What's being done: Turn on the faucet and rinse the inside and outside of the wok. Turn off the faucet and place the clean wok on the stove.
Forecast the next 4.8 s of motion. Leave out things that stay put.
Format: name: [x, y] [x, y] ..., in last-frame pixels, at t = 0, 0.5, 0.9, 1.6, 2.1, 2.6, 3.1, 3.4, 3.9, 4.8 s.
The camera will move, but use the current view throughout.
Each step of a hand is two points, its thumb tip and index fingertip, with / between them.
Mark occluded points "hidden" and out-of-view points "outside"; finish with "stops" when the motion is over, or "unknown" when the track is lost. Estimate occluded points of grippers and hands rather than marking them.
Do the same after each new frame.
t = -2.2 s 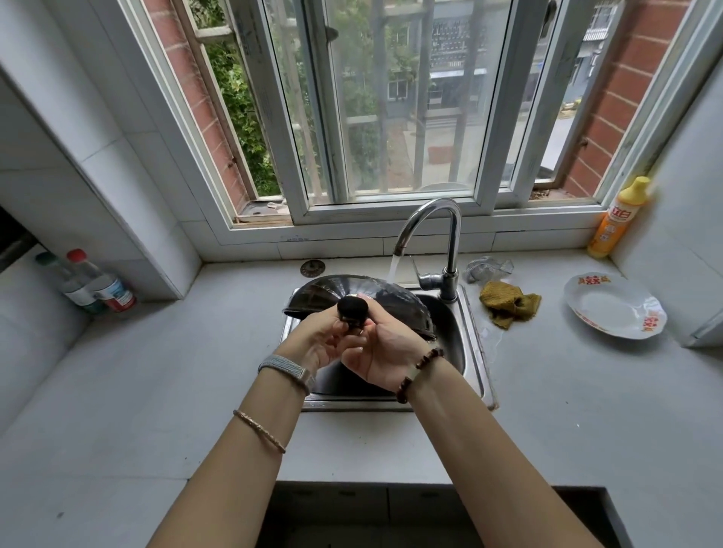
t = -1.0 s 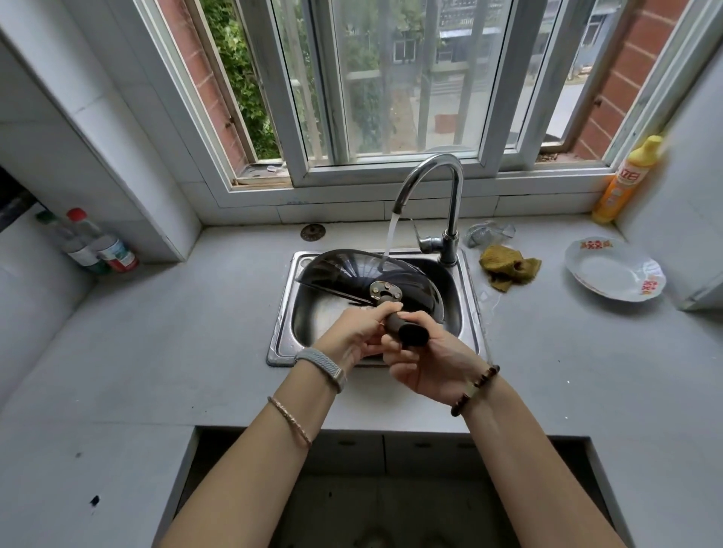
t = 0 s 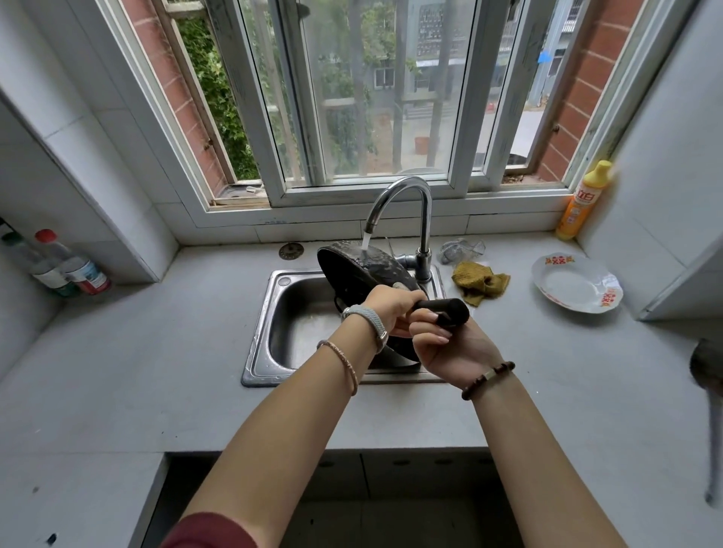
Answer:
black wok with long handle: [366, 280] [359, 300] [343, 328] [344, 348] [348, 345] stops
chrome faucet lever handle: [402, 260] [402, 260] [402, 260] [402, 260] [402, 260] [402, 260] [402, 260] [402, 260] [401, 253] [399, 240]
left hand: [428, 299]/[420, 305] [398, 335]/[387, 348] [377, 387]/[380, 411] [375, 436]/[385, 451] [383, 433]/[392, 444] [340, 396]/[344, 388] [323, 323]/[327, 310] [329, 287]/[330, 272] [329, 270]/[330, 257] [326, 286]/[327, 273]
right hand: [422, 305]/[421, 307] [393, 345]/[379, 361] [364, 414]/[356, 419] [364, 474]/[356, 472] [377, 469]/[376, 474] [402, 413]/[402, 402] [423, 323]/[416, 310] [409, 268]/[404, 258] [381, 256]/[382, 237] [396, 245]/[396, 232]

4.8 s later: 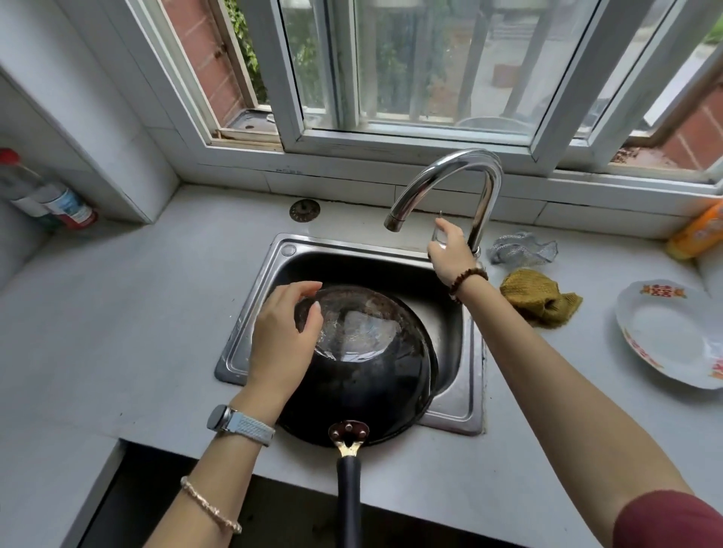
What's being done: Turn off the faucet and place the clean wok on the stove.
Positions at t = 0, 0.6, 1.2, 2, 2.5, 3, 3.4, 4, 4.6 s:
black wok with long handle: [355, 362] [355, 362] [348, 355] [301, 324] [191, 233] [193, 246] [152, 218] [164, 232] [163, 225]
chrome faucet lever handle: [439, 232] [441, 250] stops
left hand: [315, 303]/[320, 283] [298, 437]/[313, 426] [370, 501]/[369, 505] [339, 491]/[335, 506] [239, 469]/[241, 490] [226, 489]/[229, 513] [206, 482]/[210, 501] [218, 466]/[219, 490] [214, 473]/[220, 487]
right hand: [433, 242]/[438, 220] [391, 441]/[403, 420] [332, 530]/[349, 527] [288, 533]/[317, 490] [175, 528]/[193, 499] outside/[186, 510] outside/[153, 515] [154, 539]/[167, 505] outside

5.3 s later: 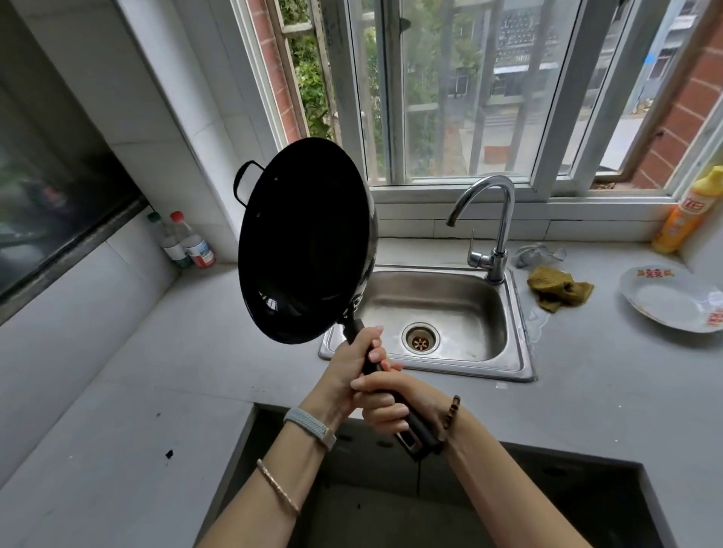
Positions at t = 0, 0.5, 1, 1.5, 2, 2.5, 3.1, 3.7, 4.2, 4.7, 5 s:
black wok with long handle: [306, 240] [287, 257] [267, 258] [269, 268] [466, 403] hidden hidden hidden hidden hidden hidden
left hand: [386, 329]/[374, 348] [356, 342]/[350, 358] [341, 370]/[339, 389] [335, 418]/[329, 441] outside unknown
right hand: [349, 383]/[377, 393] [332, 409]/[341, 407] [318, 456]/[325, 451] [286, 516]/[296, 524] outside unknown

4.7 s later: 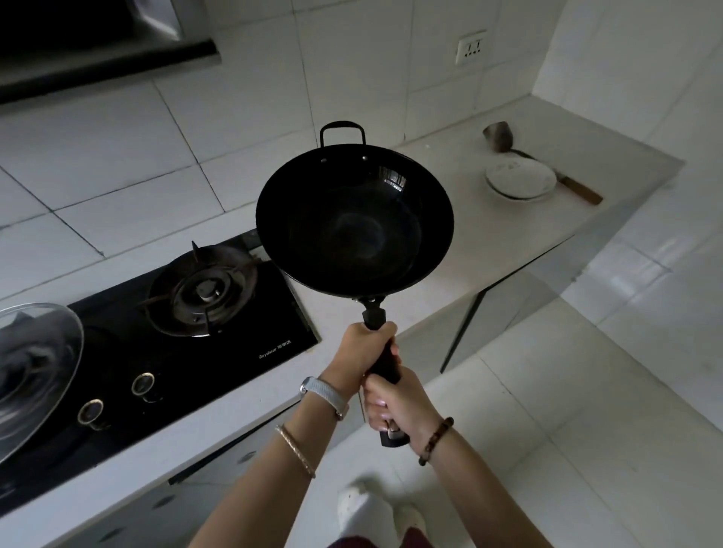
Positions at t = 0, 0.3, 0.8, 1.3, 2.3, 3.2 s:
black wok with long handle: [355, 220] [360, 197] [374, 188] [383, 186] [381, 192] [389, 201]
left hand: [394, 332]/[393, 342] [395, 296]/[393, 303] [400, 270]/[398, 274] [412, 257]/[412, 261] [405, 268]/[405, 270] [308, 253]/[303, 249]
right hand: [368, 385]/[386, 392] [372, 342]/[384, 343] [377, 305]/[384, 301] [396, 287]/[409, 282] [389, 292]/[387, 298] [341, 260]/[333, 256]

